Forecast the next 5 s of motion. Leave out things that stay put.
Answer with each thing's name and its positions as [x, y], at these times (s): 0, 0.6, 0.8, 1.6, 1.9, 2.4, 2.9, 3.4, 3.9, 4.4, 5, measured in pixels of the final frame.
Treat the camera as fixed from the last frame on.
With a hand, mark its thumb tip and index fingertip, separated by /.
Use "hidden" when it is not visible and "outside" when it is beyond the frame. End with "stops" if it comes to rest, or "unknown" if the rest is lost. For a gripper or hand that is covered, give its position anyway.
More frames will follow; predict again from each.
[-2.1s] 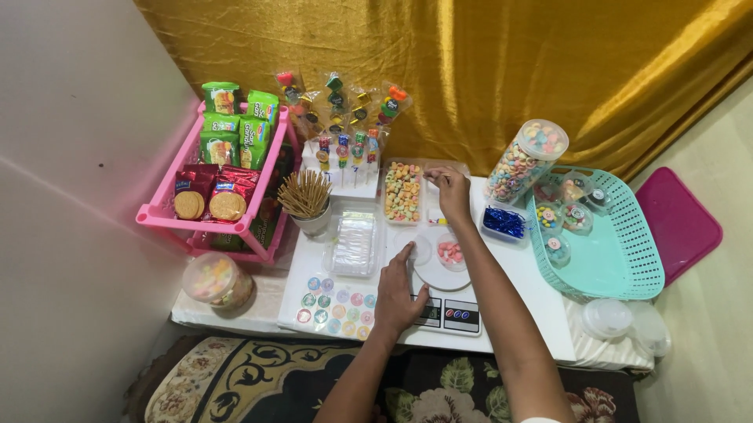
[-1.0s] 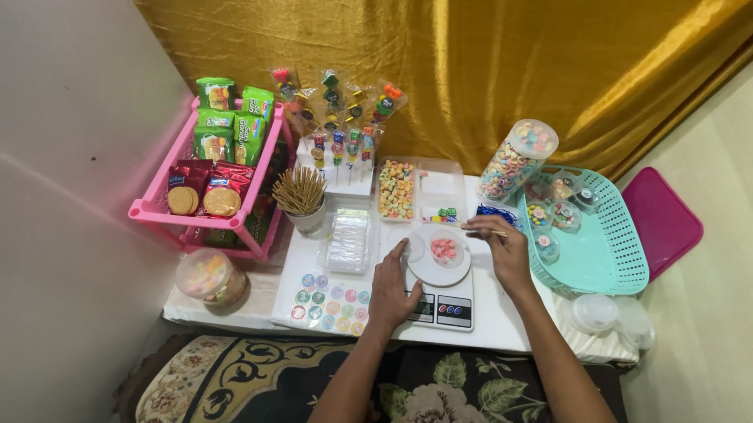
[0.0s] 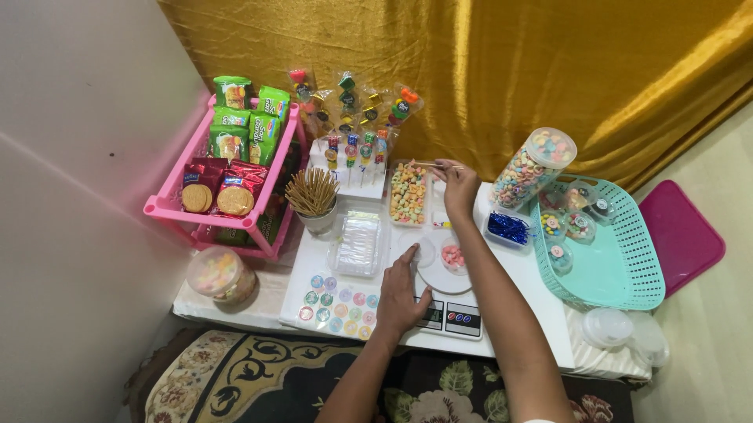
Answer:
wooden chopsticks: [435, 166] [493, 252] [500, 226] [438, 168] [452, 170] [494, 251] [499, 224] [442, 171] [433, 164] [437, 167] [442, 167]
right hand: [448, 162]/[438, 160] [505, 246]/[488, 252] [498, 222]/[480, 224] [440, 162]/[430, 163] [463, 165]/[451, 164] [505, 248]/[489, 251] [498, 216]/[479, 225] [440, 167]/[429, 169] [428, 161]/[420, 161] [436, 162]/[428, 163] [438, 162]/[430, 162]

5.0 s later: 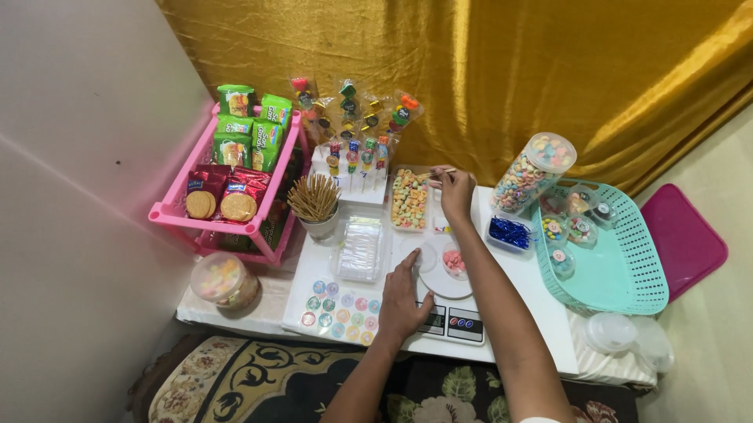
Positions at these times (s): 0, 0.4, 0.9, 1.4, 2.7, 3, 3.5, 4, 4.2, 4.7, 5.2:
wooden chopsticks: [441, 173] [432, 171] [465, 182] [494, 248] [494, 270] [490, 272] [501, 244] [446, 183] [434, 183] [471, 202] [498, 261]
small pink candy: hidden hidden [436, 182] [457, 245] hidden hidden hidden hidden hidden hidden hidden
right hand: [438, 167]/[430, 167] [432, 166]/[425, 166] [473, 178]/[463, 179] [505, 243]/[490, 248] [493, 262]/[476, 264] [491, 265]/[477, 266] [509, 238]/[491, 239] [442, 178]/[433, 183] [428, 178]/[421, 182] [471, 195]/[456, 200] [510, 256]/[488, 261]

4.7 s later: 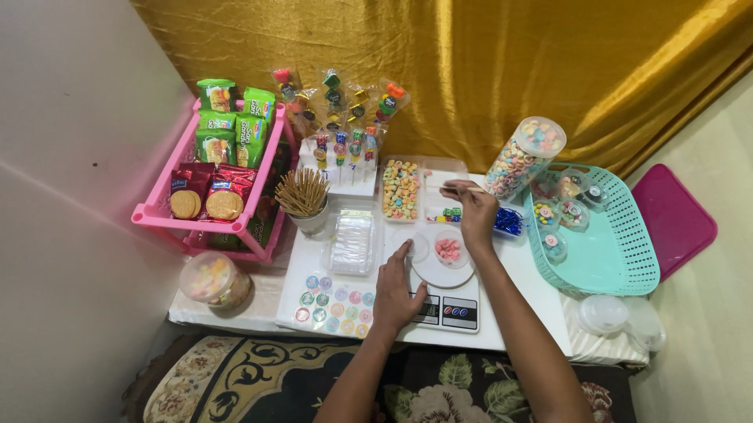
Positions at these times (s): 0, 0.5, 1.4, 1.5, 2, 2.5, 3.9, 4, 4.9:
wooden chopsticks: [461, 189] [489, 248] [433, 168] [433, 170] [433, 169] [460, 182] [488, 217] [489, 232] [416, 205]
small pink candy: hidden hidden hidden hidden hidden [430, 185] [449, 231] [450, 235] hidden
right hand: [461, 183]/[446, 188] [501, 243]/[480, 248] [431, 167]/[422, 166] [428, 169]/[420, 168] [433, 166]/[425, 168] [466, 177]/[454, 179] [499, 214]/[489, 216] [500, 227]/[489, 232] [413, 201]/[406, 203]

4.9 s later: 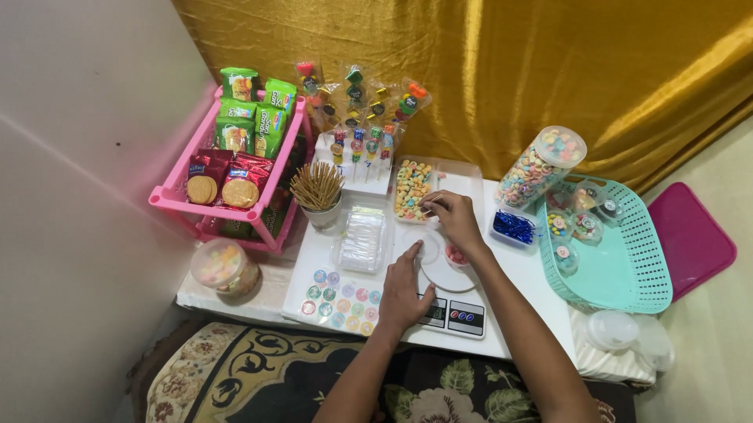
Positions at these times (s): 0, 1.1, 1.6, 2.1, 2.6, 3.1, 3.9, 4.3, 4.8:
wooden chopsticks: [429, 207] [444, 203] [433, 207] [434, 209] [464, 212] [444, 211] [496, 247] [472, 215] [439, 201]
right hand: [426, 203]/[419, 204] [440, 200]/[432, 204] [429, 207]/[422, 208] [431, 211]/[422, 210] [464, 209]/[456, 208] [442, 208]/[434, 208] [498, 244]/[489, 245] [463, 214]/[459, 212] [433, 204]/[426, 202]

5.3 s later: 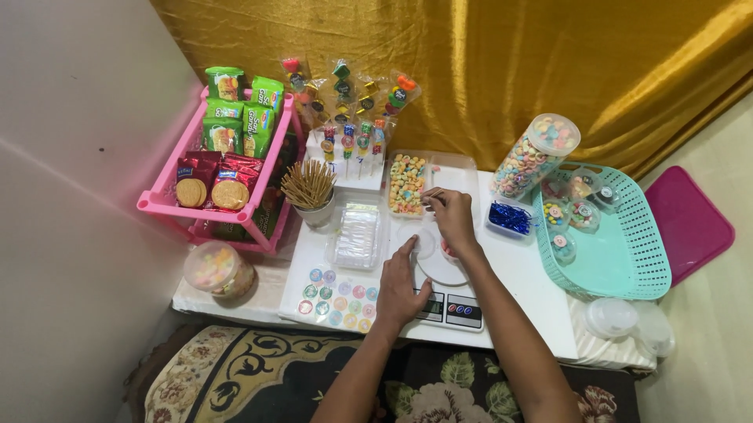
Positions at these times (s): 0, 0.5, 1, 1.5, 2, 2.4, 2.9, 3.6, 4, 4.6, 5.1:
wooden chopsticks: [432, 196] [490, 221] [489, 226] [429, 192] [426, 192] [428, 192] [434, 189] [423, 199] [497, 224] [501, 245] [497, 258]
right hand: [427, 197]/[419, 197] [498, 217]/[489, 218] [480, 222]/[474, 225] [419, 195]/[416, 192] [414, 193]/[411, 192] [417, 194]/[413, 193] [424, 190]/[418, 188] [418, 199]/[410, 199] [501, 222]/[493, 222] [509, 243]/[497, 245] [494, 254]/[483, 256]

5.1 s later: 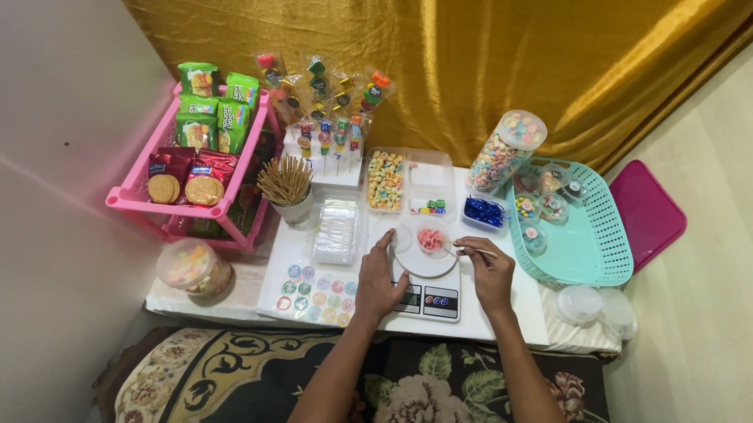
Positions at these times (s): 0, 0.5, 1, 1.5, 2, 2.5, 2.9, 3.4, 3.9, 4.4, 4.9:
left hand: [407, 275]/[392, 230] [407, 274]/[392, 229] [409, 274]/[392, 229] [408, 274]/[391, 230] [406, 275]/[391, 231] [406, 274]/[390, 230] [407, 269]/[391, 229] [404, 272]/[389, 231] [401, 262]/[385, 223] [401, 247]/[384, 211] [400, 262]/[386, 221]
right hand: [468, 244]/[458, 246] [485, 241]/[473, 241] [483, 244]/[470, 246] [462, 261]/[456, 254] [460, 259]/[455, 254] [459, 261]/[449, 255] [460, 260]/[446, 253] [467, 259]/[451, 252] [463, 255]/[451, 246] [463, 247]/[448, 237] [460, 260]/[450, 250]

